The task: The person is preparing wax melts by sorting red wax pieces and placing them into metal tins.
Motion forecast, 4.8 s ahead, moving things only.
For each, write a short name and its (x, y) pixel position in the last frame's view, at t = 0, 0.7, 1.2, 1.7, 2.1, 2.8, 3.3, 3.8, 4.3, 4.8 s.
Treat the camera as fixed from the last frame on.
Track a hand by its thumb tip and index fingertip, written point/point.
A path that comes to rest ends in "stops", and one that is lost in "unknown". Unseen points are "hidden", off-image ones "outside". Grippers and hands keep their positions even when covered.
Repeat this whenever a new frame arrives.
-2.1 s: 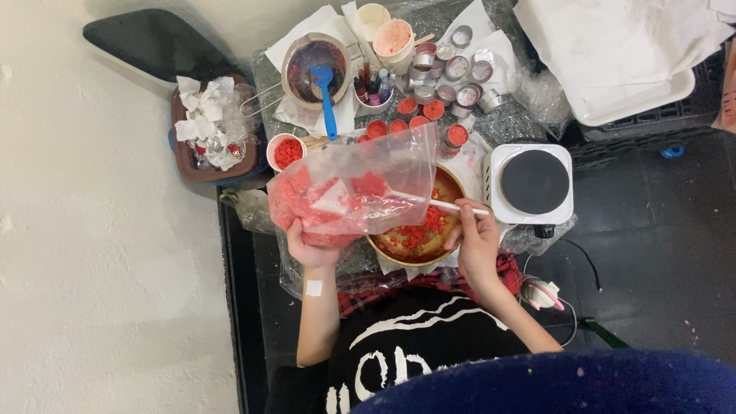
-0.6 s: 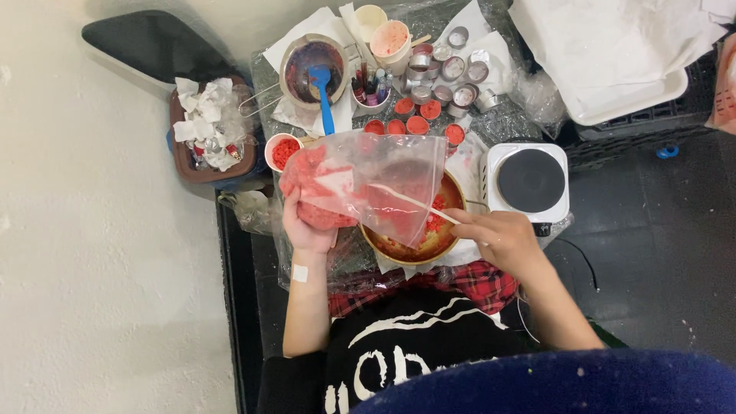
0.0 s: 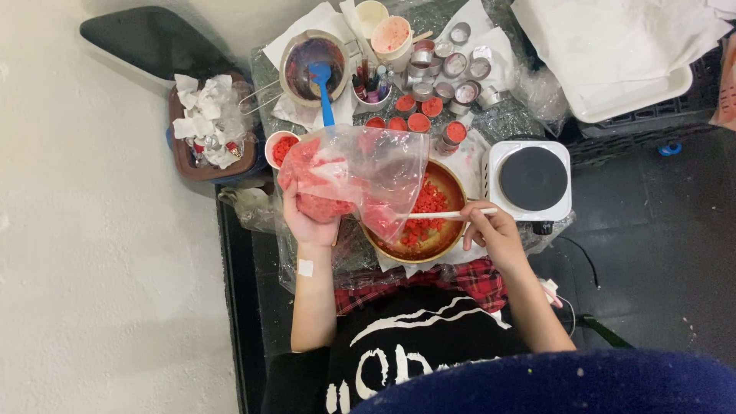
clear zip bag of red wax: (348, 181) (330, 178) (326, 168) (350, 180) (361, 188) (369, 197) (360, 192) (330, 189) (317, 186) (317, 185)
long white spoon with pink-stained tip: (431, 215) (491, 199) (479, 214) (512, 207) (481, 229) (446, 210) (444, 205) (479, 203) (453, 226) (465, 222)
left hand: (292, 183)/(306, 158) (269, 195)/(280, 168) (287, 208)/(304, 184) (291, 203)/(302, 173) (302, 208)/(314, 177) (310, 213)/(314, 185) (300, 213)/(311, 185) (275, 216)/(286, 188) (263, 218)/(271, 188) (263, 217)/(271, 188)
right hand: (475, 211)/(463, 214) (543, 214)/(532, 212) (511, 231)/(502, 225) (570, 223)/(554, 219) (523, 238)/(511, 235) (486, 215)/(476, 213) (489, 213)/(478, 211) (527, 210)/(514, 207) (477, 240)/(474, 243) (490, 233)/(485, 235)

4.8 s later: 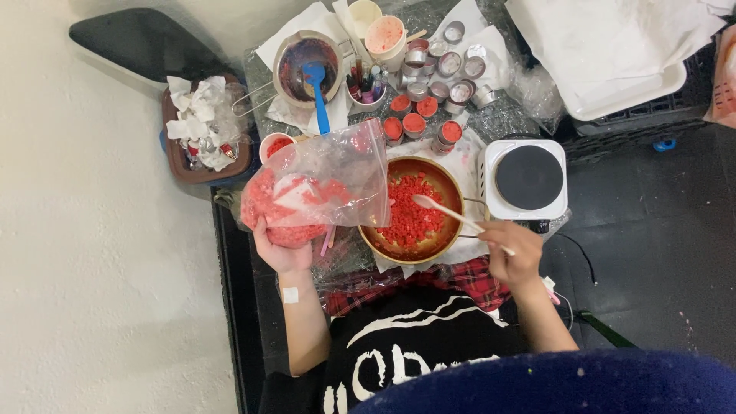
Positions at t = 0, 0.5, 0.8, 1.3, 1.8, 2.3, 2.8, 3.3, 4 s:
clear zip bag of red wax: (314, 186) (319, 188) (330, 190) (372, 202) (283, 198) (299, 199) (445, 171) (649, 45) (650, 83)
long white spoon with pink-stained tip: (462, 221) (485, 219) (483, 212) (431, 218) (410, 120) (330, 95) stops
left hand: (259, 219)/(268, 190) (259, 224)/(267, 193) (270, 220)/(283, 189) (305, 212)/(312, 180) (225, 239)/(223, 207) (239, 242)/(244, 202) (350, 192)/(366, 175) (481, 132)/(485, 97) (496, 148)/(511, 129)
right hand: (487, 232)/(483, 235) (528, 235)/(516, 231) (536, 223)/(524, 219) (480, 232)/(472, 227) (445, 141)/(438, 130) (381, 200)/(368, 177) (547, 198)/(540, 184) outside (674, 121)/(699, 112)

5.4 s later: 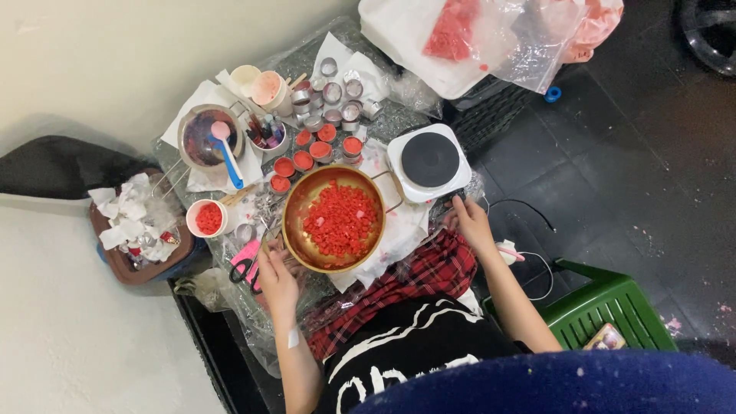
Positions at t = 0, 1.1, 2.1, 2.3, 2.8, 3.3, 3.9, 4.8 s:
gold two-handled pot: (333, 219) (434, 150) (416, 151) stops
left hand: (273, 252)/(276, 241) (367, 167)/(369, 163) (342, 244)/(332, 220) (340, 245)/(327, 224) (339, 246)/(323, 227) (339, 247)/(322, 227) (342, 250)/(327, 228) (304, 218)/(295, 210)
right hand: (456, 198)/(447, 207) (448, 208)/(457, 208) (410, 230)/(408, 229) (337, 234)/(328, 223) (295, 206)/(293, 201) (295, 205)/(294, 200) (300, 208)/(296, 201) (308, 209)/(301, 196)

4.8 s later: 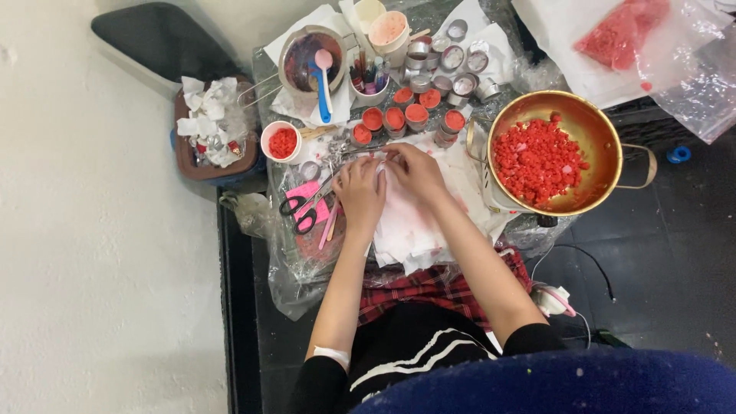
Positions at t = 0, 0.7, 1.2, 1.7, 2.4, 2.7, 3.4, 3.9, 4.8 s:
right hand: (388, 165)/(387, 149) (388, 169)/(390, 154) (387, 166)/(392, 148) (386, 171)/(387, 154) (384, 173)/(385, 159) (386, 169)/(386, 158) (388, 172)/(387, 157) (386, 175)/(390, 161) (390, 173)/(396, 161)

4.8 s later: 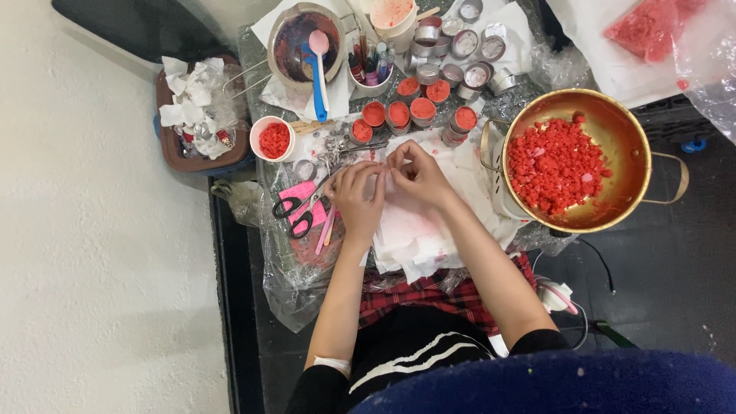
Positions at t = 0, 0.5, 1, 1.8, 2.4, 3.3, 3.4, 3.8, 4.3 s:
right hand: (393, 174)/(400, 161) (392, 172)/(402, 160) (389, 177)/(396, 159) (390, 172)/(396, 160) (388, 176)/(394, 162) (390, 176)/(397, 162) (389, 176)/(397, 162) (390, 177)/(398, 165) (388, 177)/(384, 167)

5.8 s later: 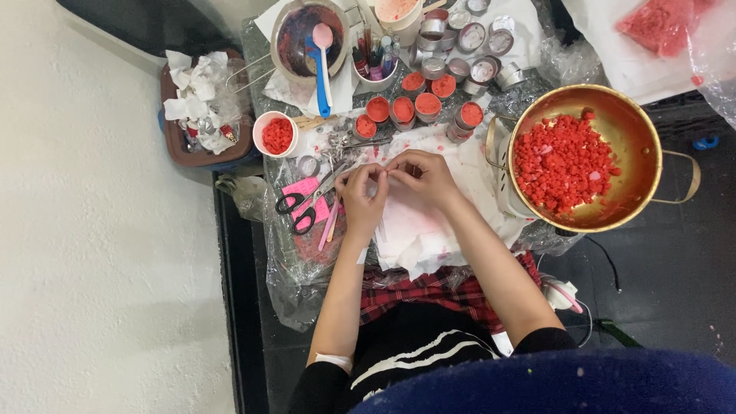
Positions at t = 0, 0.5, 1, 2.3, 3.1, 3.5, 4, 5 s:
small red wax piece with wick: (385, 169) (385, 169) (402, 164) hidden hidden hidden hidden hidden
left hand: (385, 174)/(382, 174) (387, 178)/(381, 174) (377, 172)/(374, 168) (318, 208)/(312, 207) (371, 207)/(369, 187) (388, 206)/(387, 185) stops
right hand: (393, 173)/(392, 168) (390, 176)/(391, 171) (400, 168)/(399, 163) (484, 248)/(476, 245) (393, 229)/(382, 209) (405, 198)/(399, 184) (391, 156)/(390, 152) (432, 128)/(437, 126)

